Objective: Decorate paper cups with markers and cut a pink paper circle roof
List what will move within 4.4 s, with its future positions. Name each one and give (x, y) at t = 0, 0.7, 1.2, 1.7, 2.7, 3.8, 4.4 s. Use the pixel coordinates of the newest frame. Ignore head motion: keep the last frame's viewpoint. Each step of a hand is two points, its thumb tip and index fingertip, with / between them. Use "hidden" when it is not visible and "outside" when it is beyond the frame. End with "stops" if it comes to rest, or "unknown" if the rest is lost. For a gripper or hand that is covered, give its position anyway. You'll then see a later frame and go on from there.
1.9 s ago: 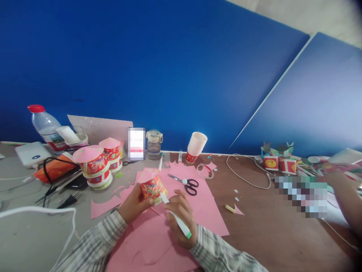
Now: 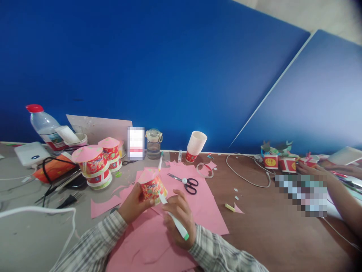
white marker with green end: (175, 220) (175, 223) (177, 218) (177, 214) stops
right hand: (166, 214)/(160, 208) (166, 218)/(160, 212) (167, 211)/(162, 205) stops

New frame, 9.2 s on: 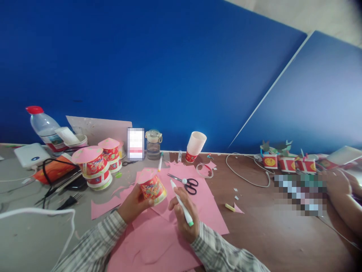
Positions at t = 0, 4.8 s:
red patterned paper cup with pink roof: (152, 187) (161, 188)
white marker with green end: (182, 205) (175, 193)
right hand: (177, 205)/(175, 192) (165, 201)/(171, 178)

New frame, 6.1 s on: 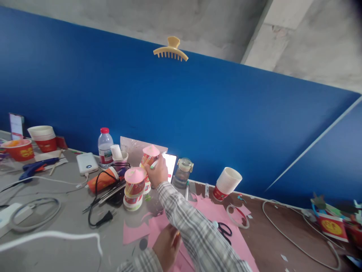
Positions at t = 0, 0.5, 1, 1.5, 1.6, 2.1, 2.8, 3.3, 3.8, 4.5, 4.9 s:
white marker with green end: hidden hidden (211, 219) (239, 168) (237, 167) (238, 160) (216, 219) (226, 213) (227, 212) (227, 216) (221, 216)
red and white paper cup: (228, 181) (228, 181) (228, 181) (229, 179) (228, 179) (228, 177) (191, 217) (185, 232) (190, 243) stops
left hand: (179, 236)/(188, 232) (181, 236)/(189, 230) (180, 231)/(184, 231) (183, 234)/(184, 238) (183, 235)/(185, 238) (181, 235)/(185, 237) (187, 250)/(181, 212) (190, 239)/(183, 218) (195, 263)/(191, 230) (193, 264)/(191, 231) (191, 261)/(190, 231)
right hand: (147, 163)/(157, 153) (153, 172)/(162, 158) (205, 218)/(202, 206) (235, 180)/(229, 175) (233, 177)/(229, 173) (237, 175)/(228, 169) (206, 216)/(205, 211) (214, 215)/(213, 206) (222, 219)/(217, 206) (223, 215)/(214, 209) (221, 219)/(215, 213)

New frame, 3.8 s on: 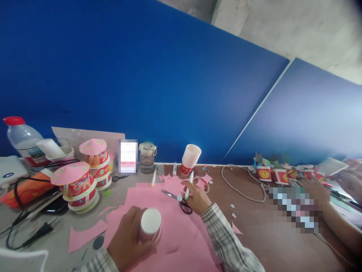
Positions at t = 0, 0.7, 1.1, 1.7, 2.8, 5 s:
white marker with green end: (189, 187) (183, 192) (176, 194) (176, 195) (180, 188) (188, 201)
small white round cap: (179, 198) (174, 198) (170, 201) (167, 201) hidden (173, 195)
left hand: (154, 243)/(151, 214) (153, 244)/(151, 215) (152, 242)/(151, 215) (152, 244)/(152, 215) (153, 245)/(150, 208) (128, 210)/(134, 207)
right hand: (184, 194)/(180, 184) (178, 192)/(173, 188) (174, 198)/(171, 193) (171, 200)/(171, 195) (179, 199)/(172, 189) (177, 203)/(176, 193)

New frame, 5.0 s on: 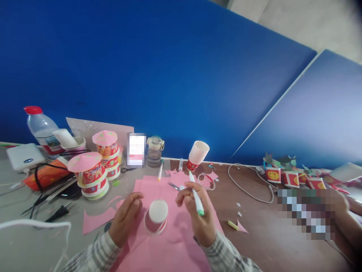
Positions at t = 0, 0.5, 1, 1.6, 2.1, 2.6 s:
white marker with green end: (196, 196) (173, 200) (183, 213) (175, 221) stops
left hand: (137, 200)/(142, 197) (158, 227)/(158, 201) (148, 208)/(153, 195) (154, 215)/(154, 198) stops
right hand: (185, 196)/(184, 187) (164, 206)/(163, 194) (182, 211)/(172, 206) (173, 220)/(164, 209) (170, 216)/(162, 208) (172, 216)/(164, 211)

